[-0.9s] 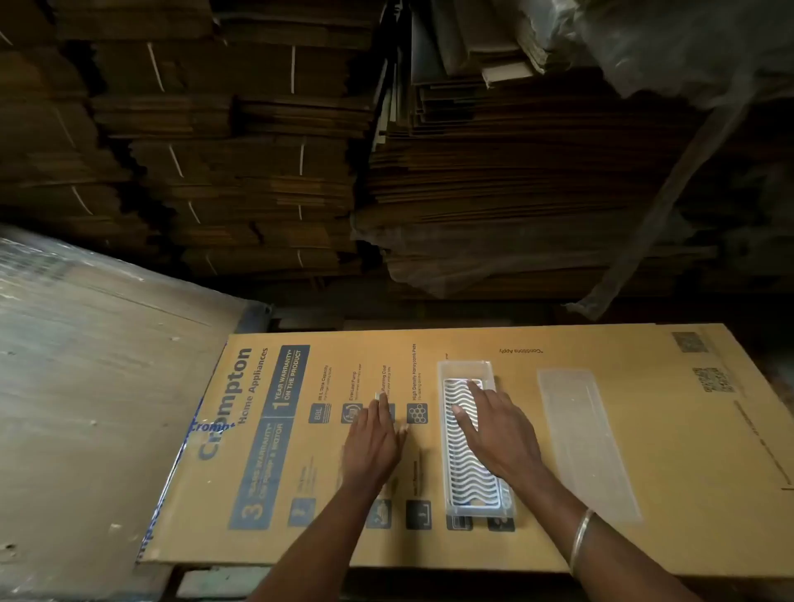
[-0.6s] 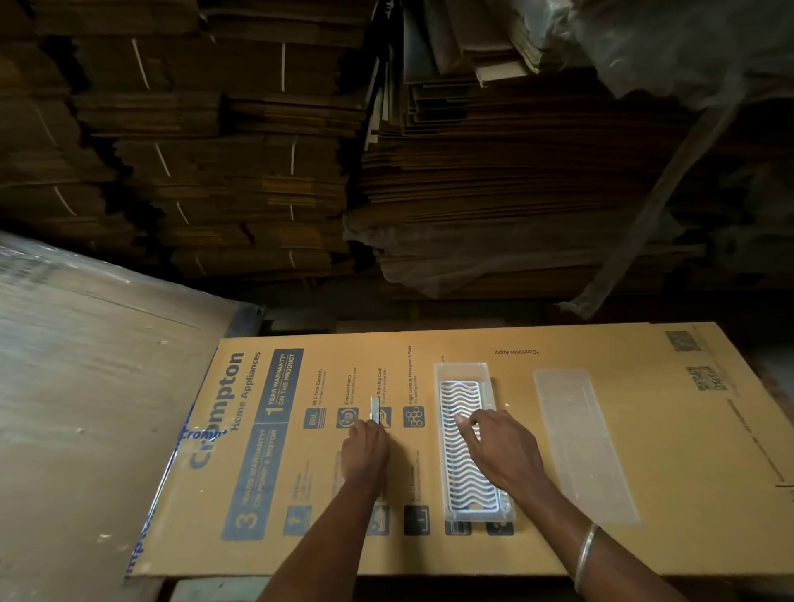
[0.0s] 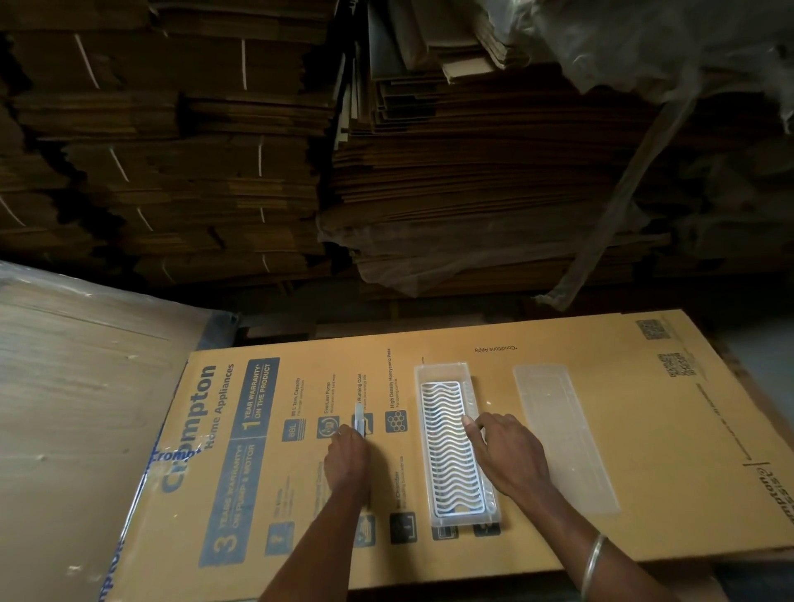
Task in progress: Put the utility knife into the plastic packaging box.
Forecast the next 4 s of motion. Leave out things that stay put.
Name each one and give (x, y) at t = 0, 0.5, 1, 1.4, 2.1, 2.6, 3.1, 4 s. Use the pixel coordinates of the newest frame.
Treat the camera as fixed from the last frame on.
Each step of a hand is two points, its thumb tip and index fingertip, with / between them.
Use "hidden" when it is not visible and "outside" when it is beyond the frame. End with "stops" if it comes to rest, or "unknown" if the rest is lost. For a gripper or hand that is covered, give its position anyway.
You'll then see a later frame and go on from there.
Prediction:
utility knife: (361, 437) (364, 439) (368, 416) (378, 423) (383, 425) (428, 425) (454, 435) hidden
left hand: (352, 441)/(352, 440) (354, 442)/(355, 440) (369, 410)/(369, 400) (378, 424)/(373, 400) (387, 423)/(380, 399) (425, 423)/(424, 416) (453, 435)/(451, 429) (445, 426)/(449, 422)
right hand: (468, 419)/(474, 430) (467, 418)/(471, 427) (459, 416)/(464, 429) (457, 414)/(464, 432) (466, 413)/(469, 427) (489, 421)/(491, 434) (531, 428)/(535, 456) (557, 426)/(561, 456)

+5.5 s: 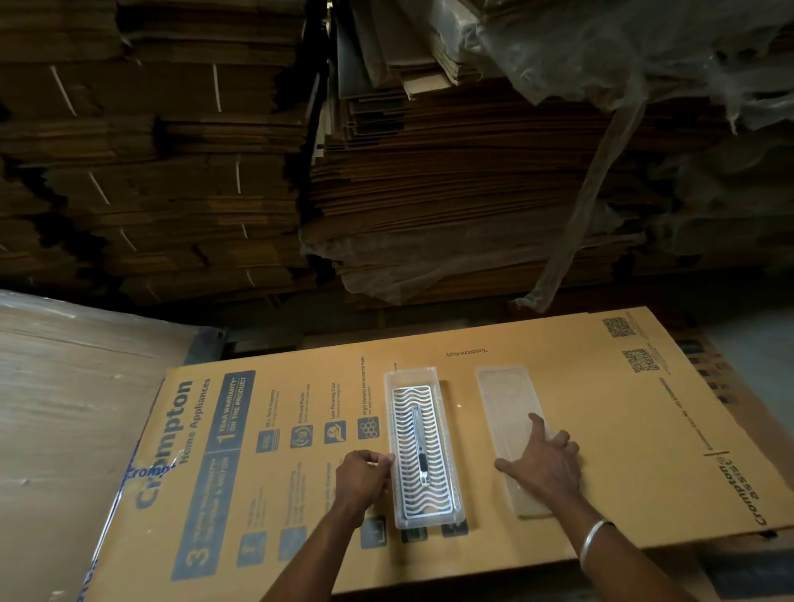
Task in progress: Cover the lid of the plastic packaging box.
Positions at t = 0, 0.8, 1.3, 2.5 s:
translucent plastic lid: (519, 438) (422, 443) (416, 444) (423, 445)
left hand: (392, 456)/(387, 470) (404, 518)/(392, 511) (410, 523)/(397, 493) (410, 507)/(394, 481)
right hand: (493, 462)/(534, 417) (390, 472)/(433, 420) (382, 475)/(422, 419) (453, 459)/(434, 416)

